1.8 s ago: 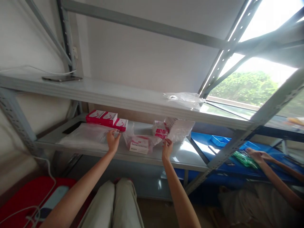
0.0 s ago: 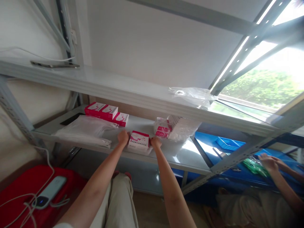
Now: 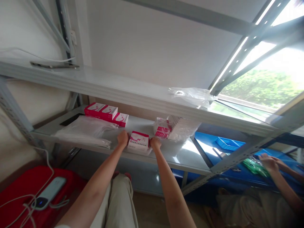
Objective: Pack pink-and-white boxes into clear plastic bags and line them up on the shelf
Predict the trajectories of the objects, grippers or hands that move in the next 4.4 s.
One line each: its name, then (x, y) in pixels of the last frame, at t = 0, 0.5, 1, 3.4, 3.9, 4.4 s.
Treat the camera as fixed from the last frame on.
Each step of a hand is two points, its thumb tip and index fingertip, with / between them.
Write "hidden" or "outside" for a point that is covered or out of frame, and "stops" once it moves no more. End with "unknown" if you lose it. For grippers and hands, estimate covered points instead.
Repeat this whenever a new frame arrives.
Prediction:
pink-and-white box: (139, 141) (139, 141) (138, 143) (119, 116) (119, 116) (116, 114)
left hand: (128, 134)/(126, 134) (125, 148)/(131, 140) (125, 150)/(129, 141) (113, 118)/(116, 114) (111, 117)/(117, 113) (119, 132)/(123, 127)
right hand: (151, 140)/(151, 142) (150, 157)/(148, 148) (145, 148)/(147, 137) (122, 119)/(121, 114) unknown

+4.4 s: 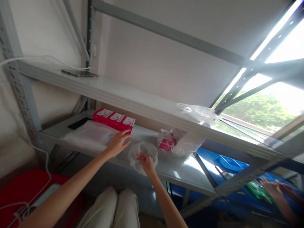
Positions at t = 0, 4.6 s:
left hand: (129, 141)/(133, 137) (126, 171)/(124, 171)
right hand: (138, 157)/(136, 157) (168, 175)/(167, 173)

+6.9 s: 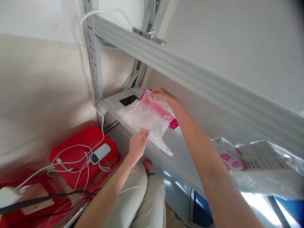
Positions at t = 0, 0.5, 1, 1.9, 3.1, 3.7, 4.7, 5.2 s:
clear plastic bag: (148, 119) (140, 119) stops
pink-and-white box: (229, 160) (229, 160) (229, 160) (229, 152) (199, 162) (198, 157) (197, 159) (195, 158)
clear plastic bag: (227, 154) (227, 154) (227, 154) (226, 147) (202, 157) (195, 158) (192, 164) (189, 161)
left hand: (148, 130)/(147, 138) (138, 122)/(140, 135) (133, 122)/(134, 131) unknown
right hand: (149, 95)/(149, 98) (139, 97)/(140, 98) (141, 99)/(142, 96) (239, 148)/(239, 143) (251, 189)/(239, 182) (201, 171)/(199, 164) (206, 181)/(202, 178) (211, 164)/(206, 156)

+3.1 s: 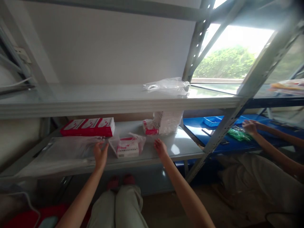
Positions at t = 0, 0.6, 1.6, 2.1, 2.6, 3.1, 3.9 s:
clear plastic bag: (127, 143) (123, 147) (128, 152) (128, 152) (129, 155) (129, 159) (130, 158)
left hand: (108, 142)/(105, 142) (120, 158)/(121, 157) (113, 161)/(117, 159) (111, 157)/(116, 149) (117, 144)/(117, 146) (118, 148)/(118, 146) (112, 158)/(113, 151)
right hand: (158, 137)/(155, 138) (128, 153)/(128, 149) (140, 155)/(140, 155) (140, 141)/(137, 138) (139, 144)/(137, 143) (140, 154)/(139, 146) (143, 176)/(140, 164)

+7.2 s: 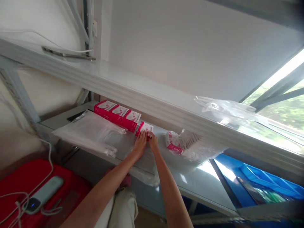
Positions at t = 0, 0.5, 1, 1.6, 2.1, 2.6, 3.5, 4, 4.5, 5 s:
clear plastic bag: (145, 168) (145, 168) (145, 168) (146, 162) (134, 184) (133, 197) (134, 177) (137, 171) (148, 151) (141, 155)
left hand: (144, 139)/(147, 131) (142, 138)/(146, 129) (142, 139)/(145, 131) (116, 206)/(118, 214) (120, 183)/(122, 168) (132, 177)/(127, 170) (112, 154)/(111, 154) (119, 134)/(119, 135) unknown
right hand: (148, 137)/(147, 132) (147, 135)/(145, 130) (147, 134)/(147, 127) (129, 156)/(130, 156) (143, 173)/(141, 171) unknown

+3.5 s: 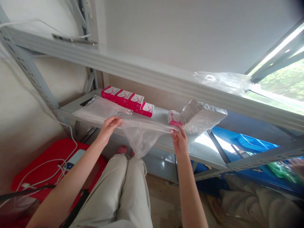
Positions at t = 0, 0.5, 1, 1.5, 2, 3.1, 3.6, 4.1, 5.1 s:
clear plastic bag: (143, 134) (144, 131) (152, 121) (147, 124) (146, 128) (150, 140) (146, 143) (149, 144) (88, 105)
left hand: (125, 121)/(123, 123) (128, 107)/(127, 109) unknown
right hand: (173, 130)/(174, 125) (180, 129)/(179, 127) (156, 132)/(165, 125) (153, 130)/(158, 125) (154, 138)/(157, 129) (169, 147)/(166, 139) (145, 113)/(145, 111) (149, 126)/(150, 128) unknown

